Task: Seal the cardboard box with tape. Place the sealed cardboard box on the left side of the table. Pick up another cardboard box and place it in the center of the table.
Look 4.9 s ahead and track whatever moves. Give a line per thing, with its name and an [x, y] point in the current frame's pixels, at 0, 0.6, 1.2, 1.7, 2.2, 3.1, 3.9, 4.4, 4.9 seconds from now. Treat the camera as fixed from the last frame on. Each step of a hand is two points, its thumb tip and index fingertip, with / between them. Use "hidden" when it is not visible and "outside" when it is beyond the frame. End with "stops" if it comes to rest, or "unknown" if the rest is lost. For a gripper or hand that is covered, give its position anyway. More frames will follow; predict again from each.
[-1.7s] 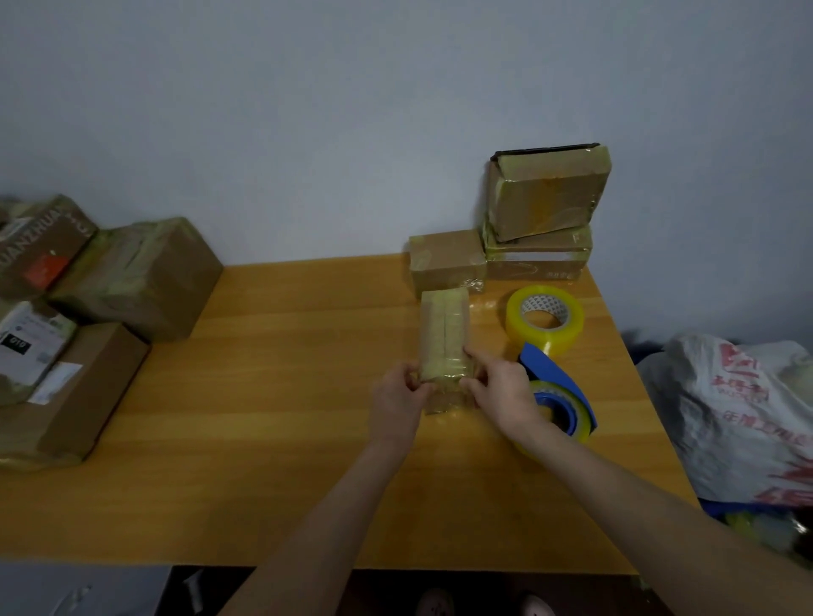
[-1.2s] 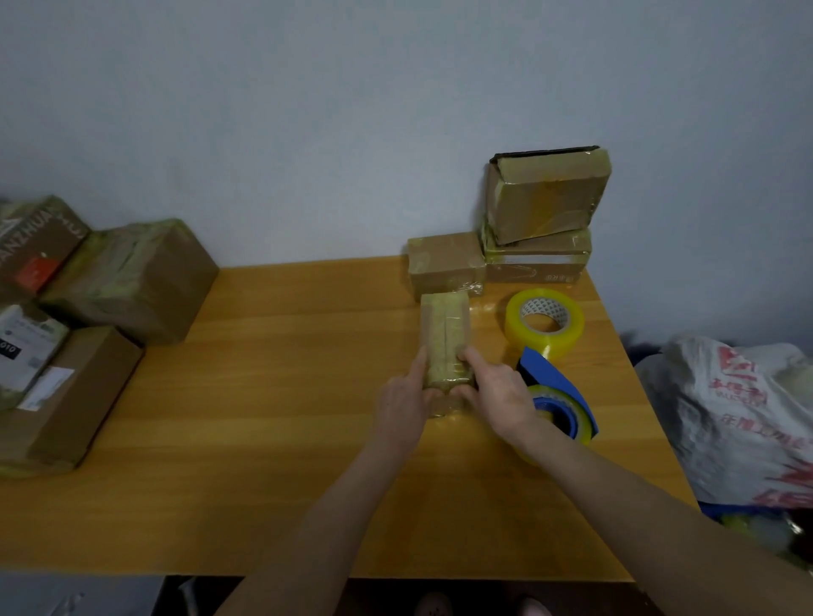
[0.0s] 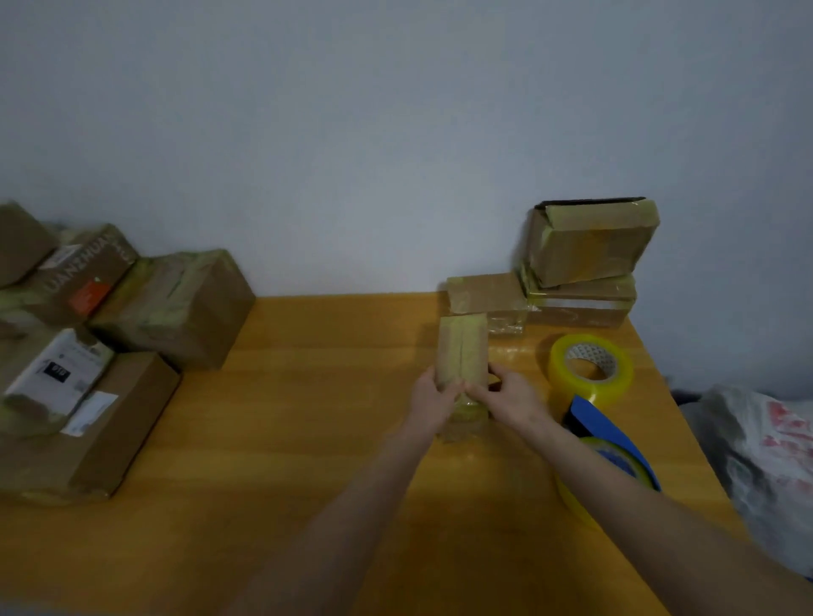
small narrow taped cardboard box: [462, 366] [290, 323] [243, 305] [236, 310] stops
cardboard box with an orange tape stripe: [592, 241] [592, 241] [592, 241] [592, 241] [592, 241] [587, 232] [486, 396] [479, 441] [481, 438]
left hand: [458, 381]/[448, 367] [264, 328]/[250, 318] [192, 290]/[199, 277] [261, 294]/[266, 278] [440, 324]/[432, 309] [574, 208]/[549, 203] [453, 374]/[431, 362] [450, 441]/[417, 392] [465, 461]/[439, 400]
right hand: [459, 382]/[478, 363] [260, 340]/[287, 313] [223, 308]/[239, 296] [285, 306]/[308, 286] [451, 322]/[462, 301] [642, 216]/[653, 217] [544, 406]/[551, 401] [533, 456]/[539, 405] [528, 437]/[530, 404]

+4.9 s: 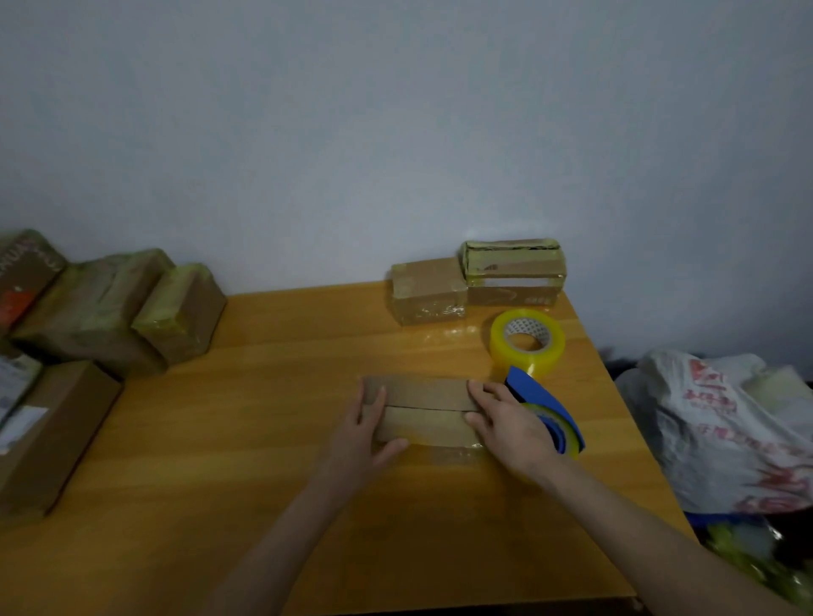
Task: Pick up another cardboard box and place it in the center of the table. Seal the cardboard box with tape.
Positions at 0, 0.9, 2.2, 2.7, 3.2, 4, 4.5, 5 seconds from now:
cardboard box with an orange tape stripe: [423, 414] [433, 420] [358, 476] stops
blue tape dispenser with tape roll: [546, 417] [523, 351] [439, 384] [444, 382] [450, 378] [445, 380] [446, 381] [426, 375]
left hand: [406, 436]/[381, 381] [409, 434]/[380, 387] [386, 375]/[389, 379] [398, 381]/[400, 383] [408, 381]/[398, 364] [374, 369]/[373, 373] [376, 353]/[396, 378] [365, 362]/[367, 368]
right hand: [465, 408]/[469, 378] [522, 354]/[524, 330] [440, 396]/[428, 352] [447, 396]/[436, 353] [454, 390]/[444, 351] [452, 388]/[440, 351] [456, 394]/[442, 354] [433, 387]/[418, 341]

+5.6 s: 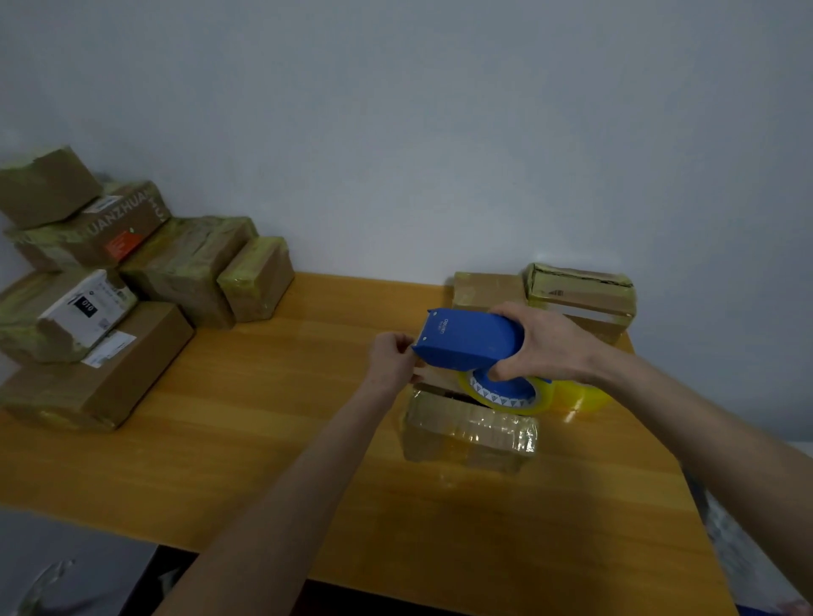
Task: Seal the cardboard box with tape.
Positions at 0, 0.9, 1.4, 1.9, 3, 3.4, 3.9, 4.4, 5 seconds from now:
cardboard box with an orange tape stripe: [469, 423] [469, 423] [469, 423] [469, 423] [490, 435] [513, 429] [518, 428] [485, 412] [480, 412]
blue tape dispenser with tape roll: [488, 361] [478, 386] [478, 398] [489, 413] [499, 410] [597, 433] [590, 459] [572, 446] [574, 458]
left hand: [420, 343]/[426, 348] [411, 380]/[417, 383] [404, 378]/[412, 383] [376, 380]/[376, 389] [449, 443]/[438, 385] [448, 443]/[438, 382] [471, 455]/[476, 397] [485, 442]/[490, 392] [488, 452]/[508, 406]
right hand: [487, 374]/[480, 323] [462, 391]/[465, 352] [469, 412]/[471, 361] [483, 423]/[486, 368] [493, 416]/[481, 358] [601, 447]/[573, 379] [608, 488]/[582, 422] [581, 475]/[564, 408] [574, 476]/[554, 433]

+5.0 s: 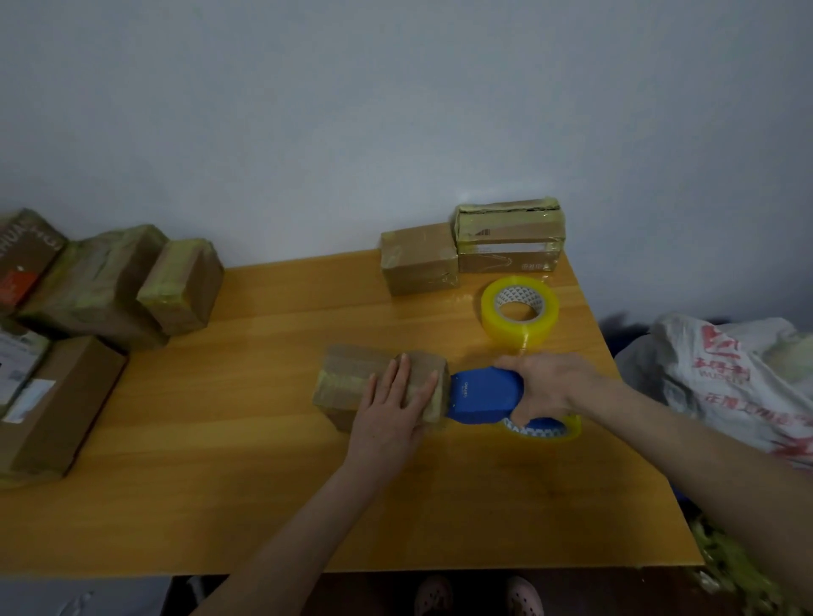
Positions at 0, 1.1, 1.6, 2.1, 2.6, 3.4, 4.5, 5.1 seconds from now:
cardboard box with an orange tape stripe: [381, 389] [375, 389] [393, 356] [405, 342] [399, 350] [399, 350] [399, 350] [402, 341]
blue tape dispenser with tape roll: [508, 401] [531, 377] [509, 370] [505, 328] [464, 336] [451, 341] [493, 367] [486, 375]
left hand: [425, 415]/[433, 367] [447, 376]/[413, 341] [406, 404]/[407, 335] [418, 361]/[414, 324] [403, 313]/[412, 327] [383, 340]/[382, 343] [357, 374]/[358, 385] [372, 382]/[374, 348]
right hand: [509, 419]/[489, 380] [517, 372]/[524, 352] [497, 368]/[510, 340] [510, 350]/[494, 289] [476, 365]/[453, 294] [451, 369]/[435, 298] [504, 387]/[477, 340] [489, 405]/[475, 348]

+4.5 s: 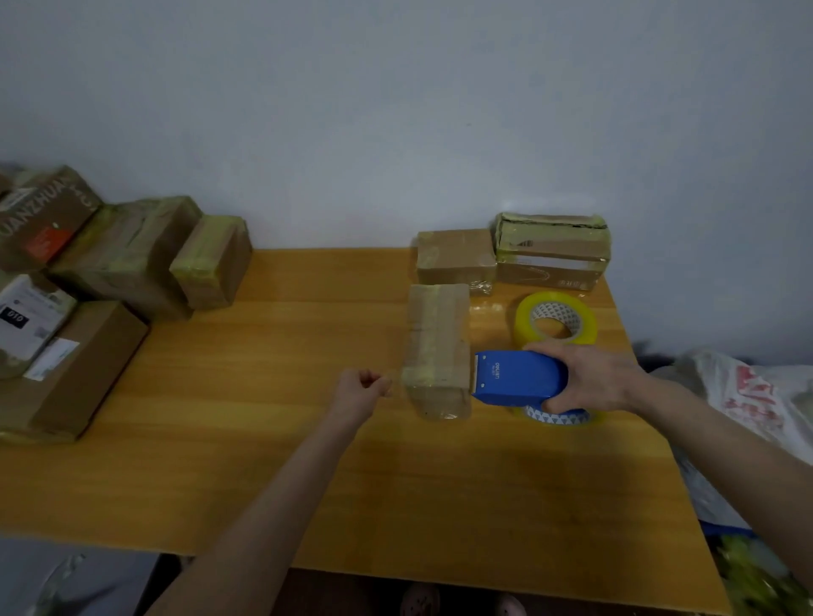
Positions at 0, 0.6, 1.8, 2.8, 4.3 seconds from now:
blue tape dispenser with tape roll: [531, 385] [521, 392] [525, 395] [541, 408] [555, 422]
left hand: [387, 374]/[386, 386] [403, 384]/[409, 350] [433, 398]/[457, 353] [441, 400]/[459, 352] [413, 383]/[405, 374]
right hand: [540, 407]/[515, 355] [522, 423]/[510, 363] [519, 412]/[504, 373] [536, 425]/[542, 389] [458, 385]/[468, 364]

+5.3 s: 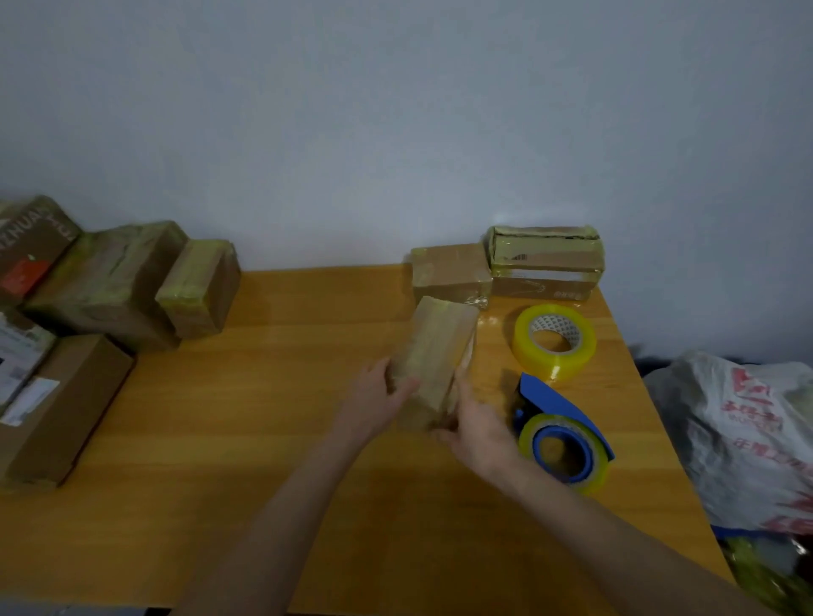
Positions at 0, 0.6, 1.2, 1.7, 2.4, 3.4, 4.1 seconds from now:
cardboard box with an orange tape stripe: [433, 362] [441, 396] [445, 389] [445, 389] [441, 404] stops
blue tape dispenser with tape roll: [561, 438] [561, 438] [561, 442] [540, 443] [525, 385] [514, 408] [568, 426]
left hand: [420, 377]/[390, 350] [430, 385]/[406, 346] [451, 438]/[459, 378] [451, 436]/[461, 385] [452, 347]/[463, 362] [432, 391]/[434, 394] [391, 414]/[389, 418]
right hand: [439, 430]/[454, 362] [452, 391]/[477, 364] [554, 437]/[577, 427] [522, 443]/[532, 405] [545, 427]/[523, 357] [533, 439]/[523, 387] [591, 451]/[552, 388]

